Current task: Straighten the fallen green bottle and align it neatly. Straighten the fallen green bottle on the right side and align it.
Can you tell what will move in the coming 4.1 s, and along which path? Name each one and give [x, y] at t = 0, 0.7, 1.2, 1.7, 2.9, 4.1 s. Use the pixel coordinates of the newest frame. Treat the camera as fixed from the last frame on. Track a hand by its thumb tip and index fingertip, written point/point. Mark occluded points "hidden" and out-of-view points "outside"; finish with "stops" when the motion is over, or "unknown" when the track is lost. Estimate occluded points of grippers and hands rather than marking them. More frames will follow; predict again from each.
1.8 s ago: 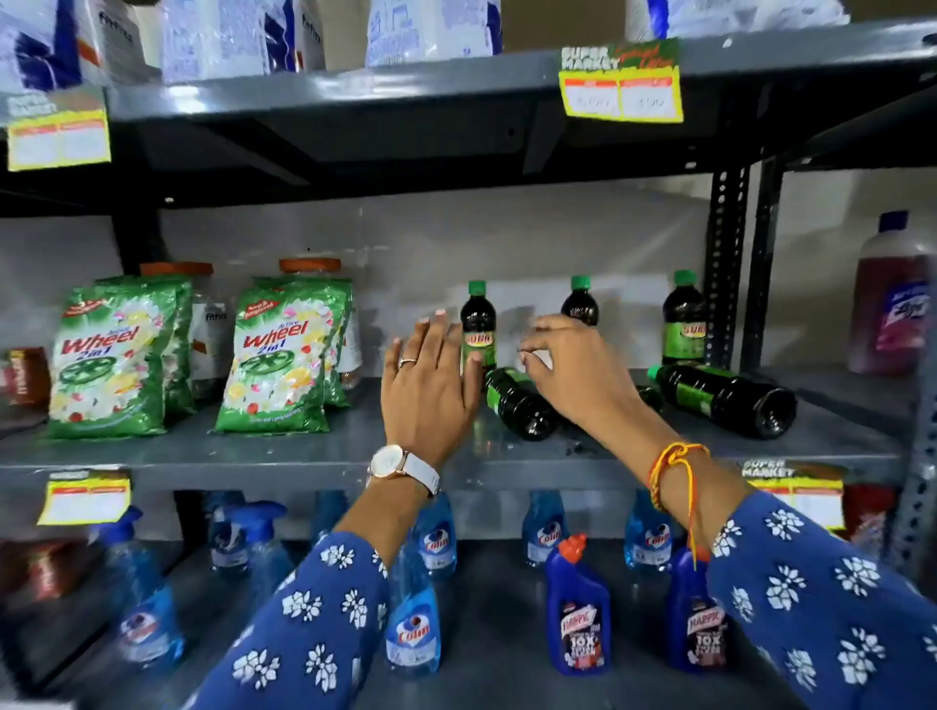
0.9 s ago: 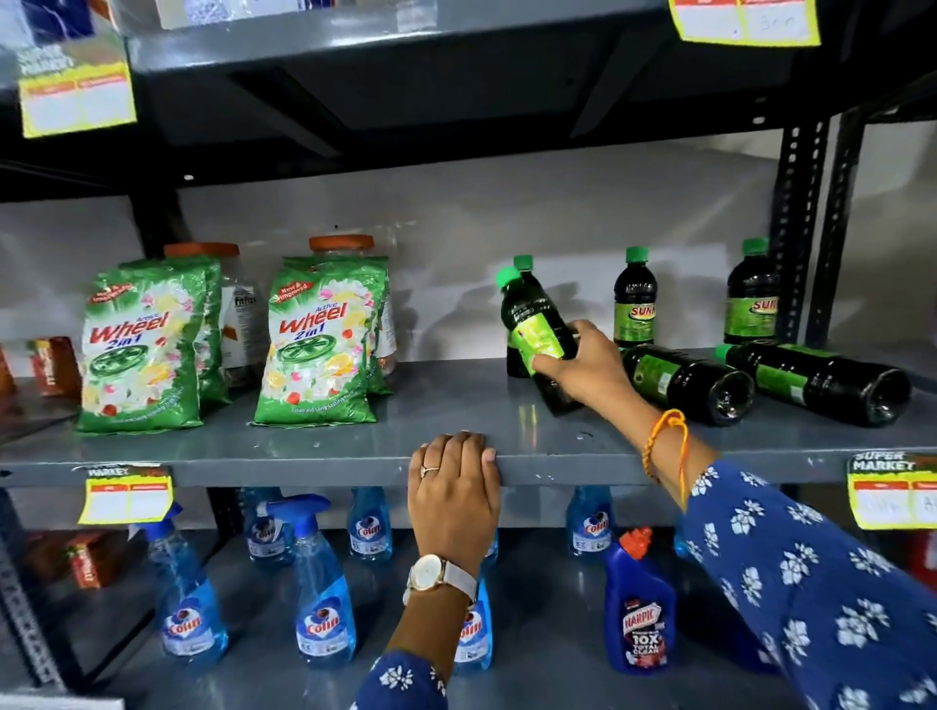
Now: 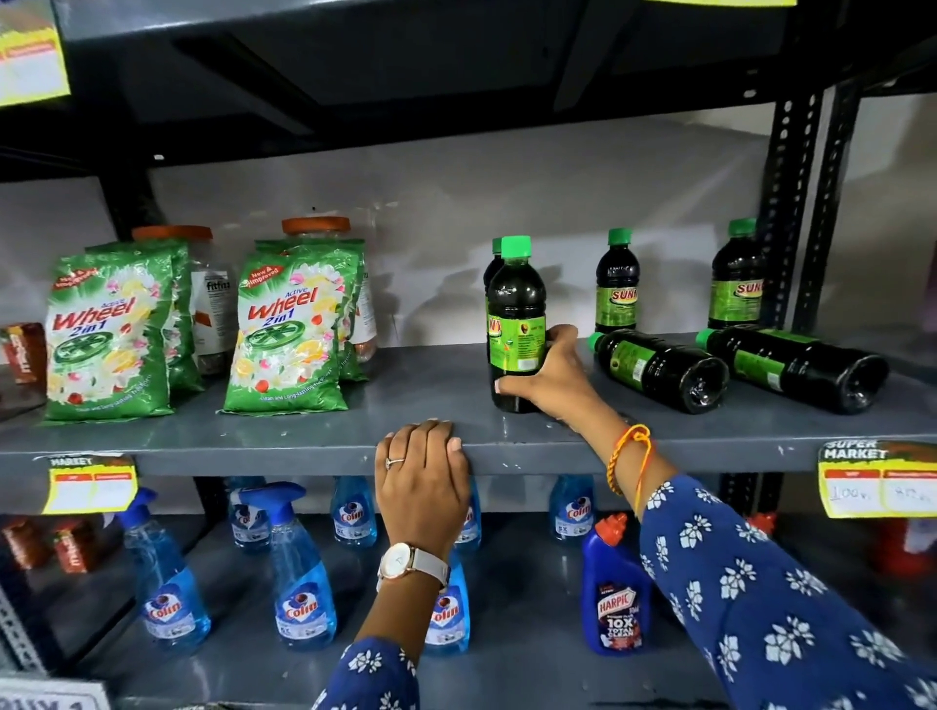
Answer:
dark Sunny bottle with green cap: [659, 369] [659, 369] [659, 369] [659, 369] [647, 361] [670, 319]
left hand: [445, 435]/[444, 432] [447, 435]/[443, 431] [445, 436]/[440, 434] [447, 439]/[439, 437] [649, 434]/[615, 441] [648, 431]/[616, 432]
right hand: [495, 383]/[540, 342] [498, 386]/[526, 358] [498, 392]/[514, 365] [509, 412]/[525, 387] [630, 382]/[666, 344] [647, 374]/[679, 337]

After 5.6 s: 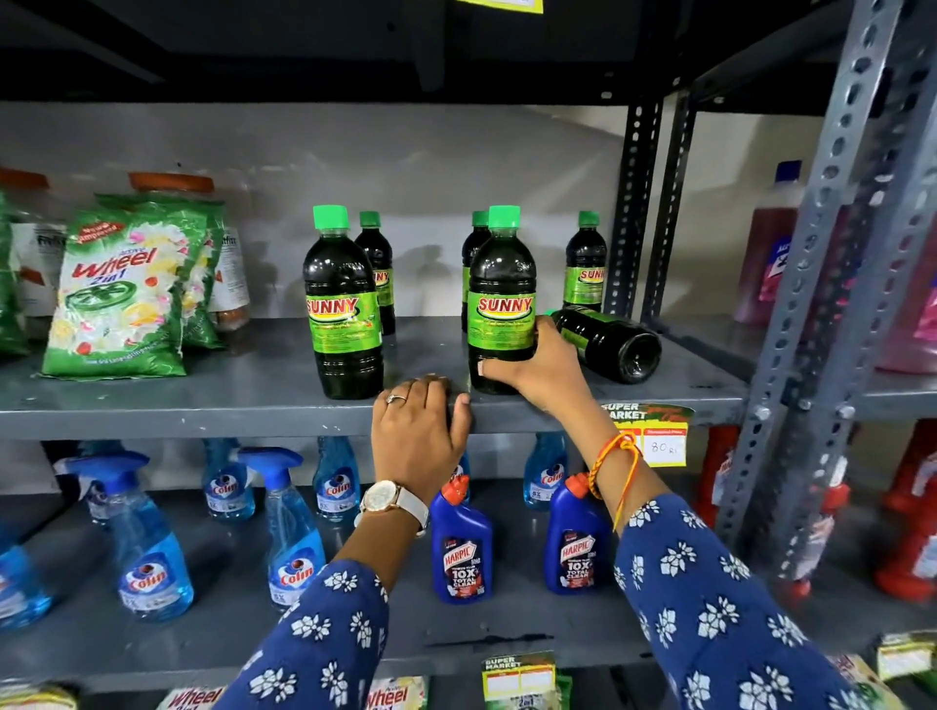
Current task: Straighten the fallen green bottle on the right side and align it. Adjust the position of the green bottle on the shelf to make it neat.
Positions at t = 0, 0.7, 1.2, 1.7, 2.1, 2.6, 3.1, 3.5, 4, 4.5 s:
dark Sunny bottle with green cap: [603, 343] [603, 343] [593, 340] [625, 291] [616, 295] [620, 293] [608, 293] [608, 293] [623, 300] [635, 305]
left hand: [458, 397]/[440, 404] [460, 401]/[449, 397] [576, 408]/[568, 393] [578, 407]/[571, 391] [578, 408]/[571, 395] [580, 406]/[572, 396] [579, 408]/[571, 396] [580, 409]/[571, 397] [583, 410]/[575, 400] [573, 416]/[572, 391]
right hand: [479, 366]/[510, 331] [515, 317]/[574, 270] [577, 348]/[611, 316] [592, 328]/[631, 305] [587, 330]/[631, 304] [593, 345]/[636, 306] [597, 348]/[621, 308] [591, 345]/[624, 308] [603, 364]/[620, 329] [610, 369]/[642, 333]

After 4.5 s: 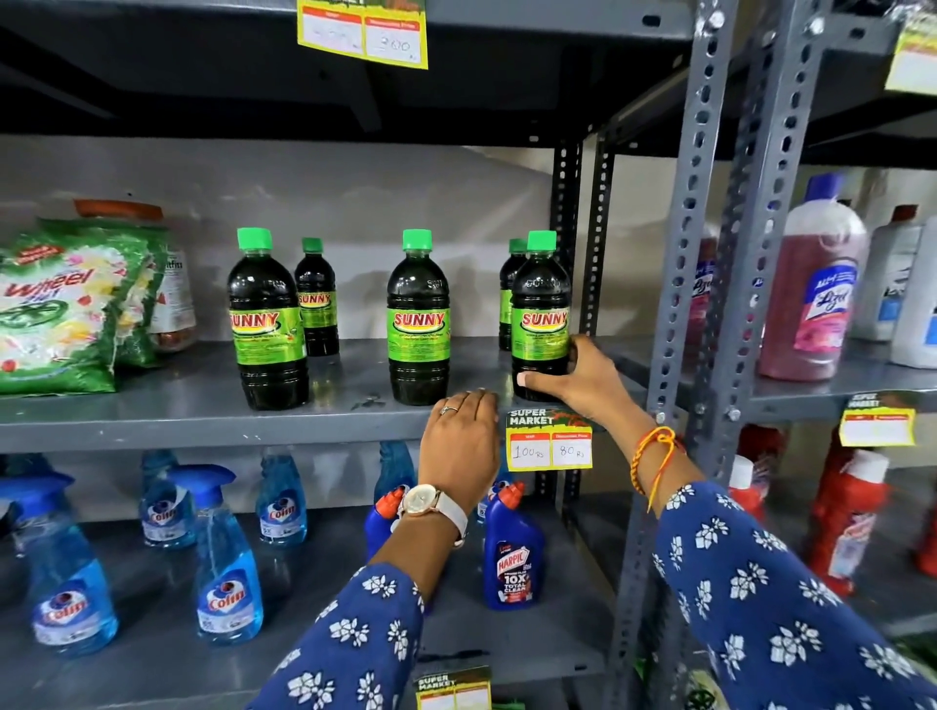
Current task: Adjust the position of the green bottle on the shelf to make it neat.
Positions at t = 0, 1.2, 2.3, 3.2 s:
left hand: [486, 422]/[488, 400] [314, 376]/[243, 383] [443, 358]/[363, 318] [457, 373]/[393, 375]
right hand: [518, 378]/[549, 345] [388, 392]/[436, 361] [518, 355]/[560, 315] [522, 382]/[545, 351]

